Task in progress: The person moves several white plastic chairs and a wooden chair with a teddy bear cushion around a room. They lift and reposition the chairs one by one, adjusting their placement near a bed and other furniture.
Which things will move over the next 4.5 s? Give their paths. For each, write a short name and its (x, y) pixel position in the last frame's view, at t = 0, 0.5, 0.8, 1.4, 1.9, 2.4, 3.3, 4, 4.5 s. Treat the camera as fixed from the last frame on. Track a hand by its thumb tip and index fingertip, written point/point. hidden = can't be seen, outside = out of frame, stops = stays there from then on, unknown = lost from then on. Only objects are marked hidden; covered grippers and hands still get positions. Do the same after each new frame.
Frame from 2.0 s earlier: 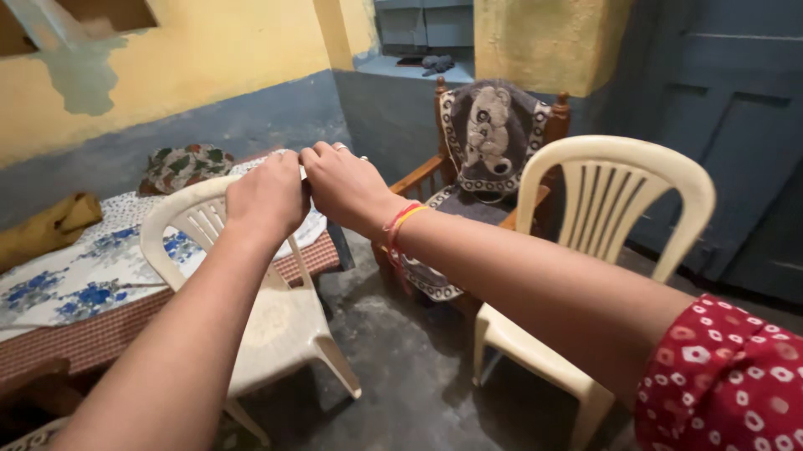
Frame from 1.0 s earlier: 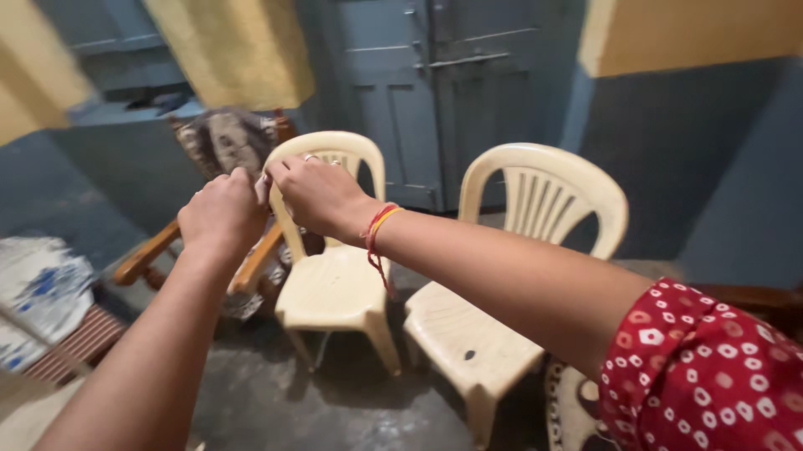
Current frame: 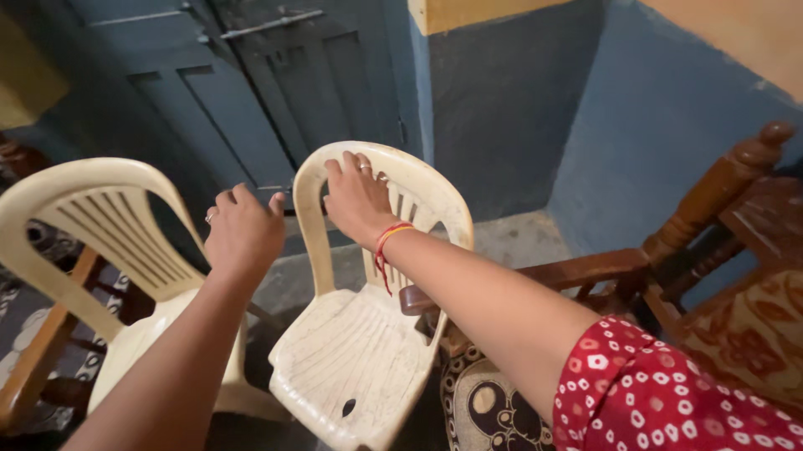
white plastic chair with a dark spot on the seat: (364, 313) (364, 313) (364, 313) (362, 292) (355, 295) (343, 291) (318, 329) (302, 381) (257, 422)
left hand: (281, 196)/(243, 194) (359, 187)/(332, 183) (399, 184)/(373, 179) (437, 190)/(425, 207) (446, 195)/(438, 218) (425, 185)/(406, 211) (322, 233)/(328, 249) (229, 383)/(245, 391) outside
right hand: (333, 195)/(333, 169) (389, 216)/(402, 178) (432, 204)/(436, 177) (438, 205)/(447, 202) (444, 218)/(452, 208) (420, 200)/(421, 197) (325, 268)/(315, 266) (253, 302)/(223, 279) (139, 428)/(154, 405)

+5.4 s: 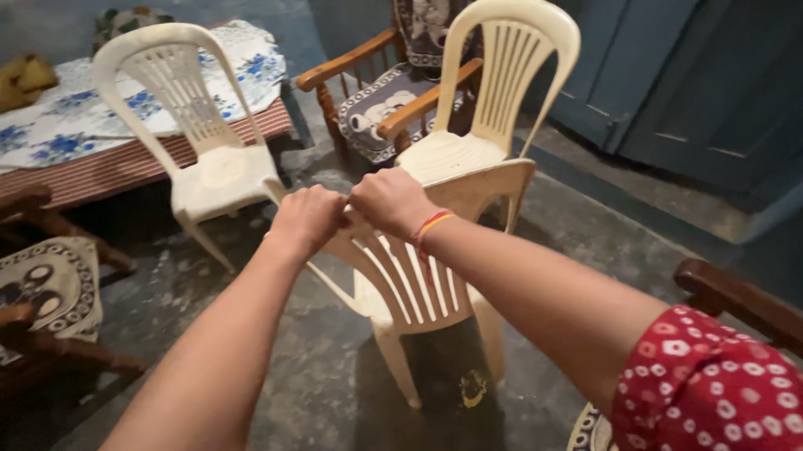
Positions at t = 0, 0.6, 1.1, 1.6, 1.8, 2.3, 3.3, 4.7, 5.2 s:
white plastic chair with a dark spot on the seat: (420, 269) (344, 288) (345, 308) (344, 303) (338, 305) (343, 307) (336, 365) (347, 358) (347, 358)
left hand: (347, 222)/(341, 215) (255, 306)/(252, 309) (267, 363)/(282, 347) (276, 362)/(288, 351) (274, 363)/(286, 349) (299, 357)/(305, 346) outside/(289, 447) (362, 312)/(357, 286) (492, 193)/(486, 178)
right hand: (365, 211)/(372, 212) (275, 301)/(289, 300) (297, 355)/(309, 352) (322, 345)/(328, 341) (334, 337)/(337, 329) (338, 342)/(344, 343) (326, 450)/(328, 441) (374, 315)/(366, 290) (499, 197)/(493, 182)

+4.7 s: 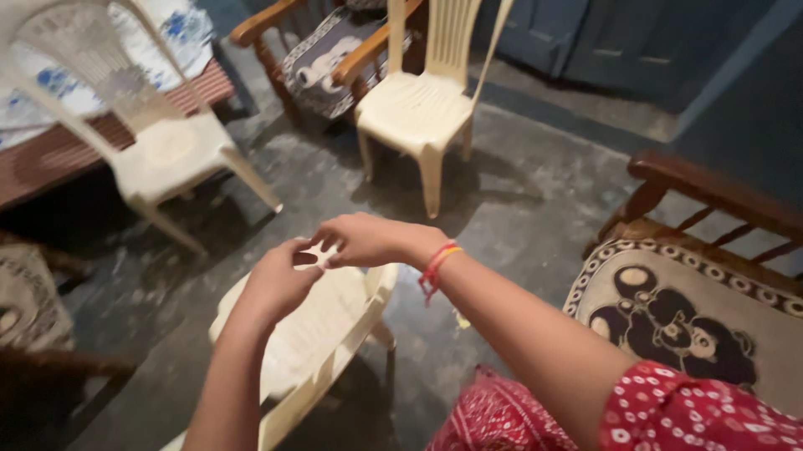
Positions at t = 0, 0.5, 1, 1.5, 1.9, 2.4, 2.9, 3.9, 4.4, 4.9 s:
cream plastic chair: (424, 94) (424, 94) (424, 94) (424, 94) (424, 94) (424, 94) (424, 94) (438, 91) (442, 101) (444, 111)
left hand: (316, 268)/(309, 244) (429, 129)/(423, 115) (482, 76)/(478, 62) (517, 12)/outside outside outside outside outside outside outside
right hand: (327, 267)/(316, 246) (437, 133)/(430, 118) (492, 74)/(478, 58) (532, 7)/outside outside outside outside outside outside outside

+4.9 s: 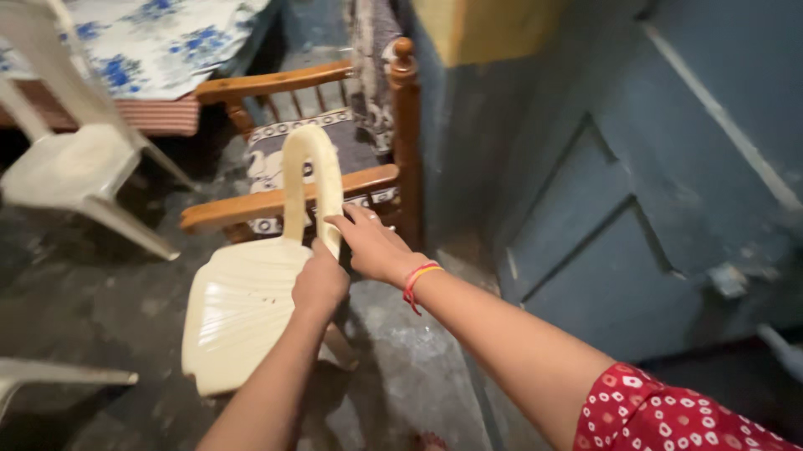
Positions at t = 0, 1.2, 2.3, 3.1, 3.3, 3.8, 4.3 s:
cream plastic chair: (276, 288) (195, 355) (151, 394) (147, 378) (151, 373) (140, 376) (149, 367)
left hand: (336, 267)/(322, 251) (145, 446)/(144, 408) outside outside outside outside outside
right hand: (359, 252)/(329, 219) (211, 359)/(195, 359) (127, 443)/(124, 437) outside/(115, 439) outside/(124, 433) outside/(122, 445) outside

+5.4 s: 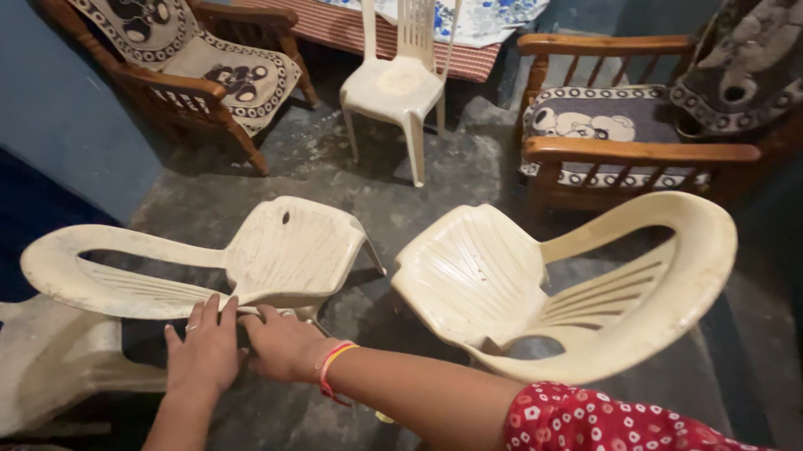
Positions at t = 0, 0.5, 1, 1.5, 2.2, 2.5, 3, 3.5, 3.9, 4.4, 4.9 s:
white plastic chair with a dark spot on the seat: (263, 269) (263, 269) (269, 270) (261, 265) (241, 280) (230, 275) (202, 280) (176, 280) (176, 279) (151, 273) (109, 267)
left hand: (244, 352)/(231, 299) (204, 311)/(206, 272) (195, 315)/(221, 288) (195, 310)/(217, 289) (173, 330)/(195, 305) (136, 326)/(168, 300) (125, 318)/(148, 306) (116, 319)/(136, 307) (140, 336)/(161, 326) (113, 345)/(137, 330) (111, 325)/(122, 325)
right hand: (251, 369)/(242, 319) (218, 344)/(214, 293) (217, 327)/(226, 313) (219, 322)/(229, 317) (219, 334)/(208, 314) (224, 328)/(208, 308) (158, 342)/(159, 316) (154, 337)/(154, 319) (178, 348)/(177, 333) (203, 386)/(205, 352) (144, 390)/(166, 347)

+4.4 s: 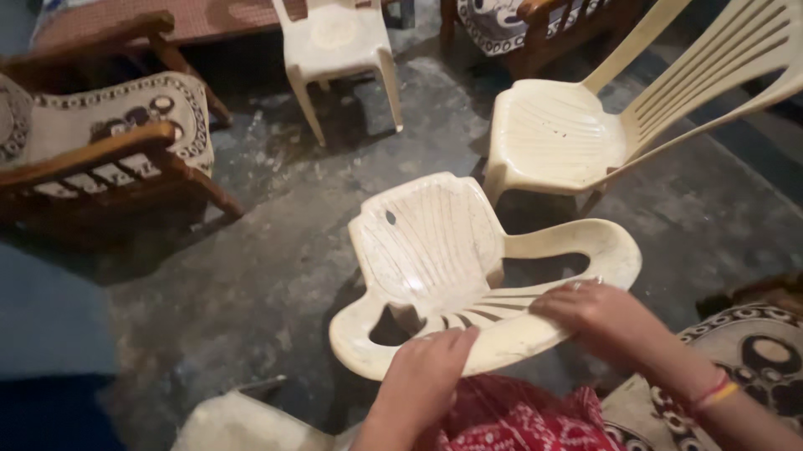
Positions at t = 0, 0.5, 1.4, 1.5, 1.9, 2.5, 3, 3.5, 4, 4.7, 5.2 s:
white plastic chair with a dark spot on the seat: (445, 269) (389, 301) outside stops
scuffed white plastic chair: (238, 428) (238, 428) (238, 428) (238, 428) (238, 428) (238, 428) outside outside (85, 431) (114, 257) (106, 258)
left hand: (456, 368)/(475, 332) (409, 367)/(423, 357) outside outside outside outside outside outside outside outside outside
right hand: (566, 328)/(531, 306) (517, 379)/(481, 339) outside outside outside outside outside outside outside outside outside

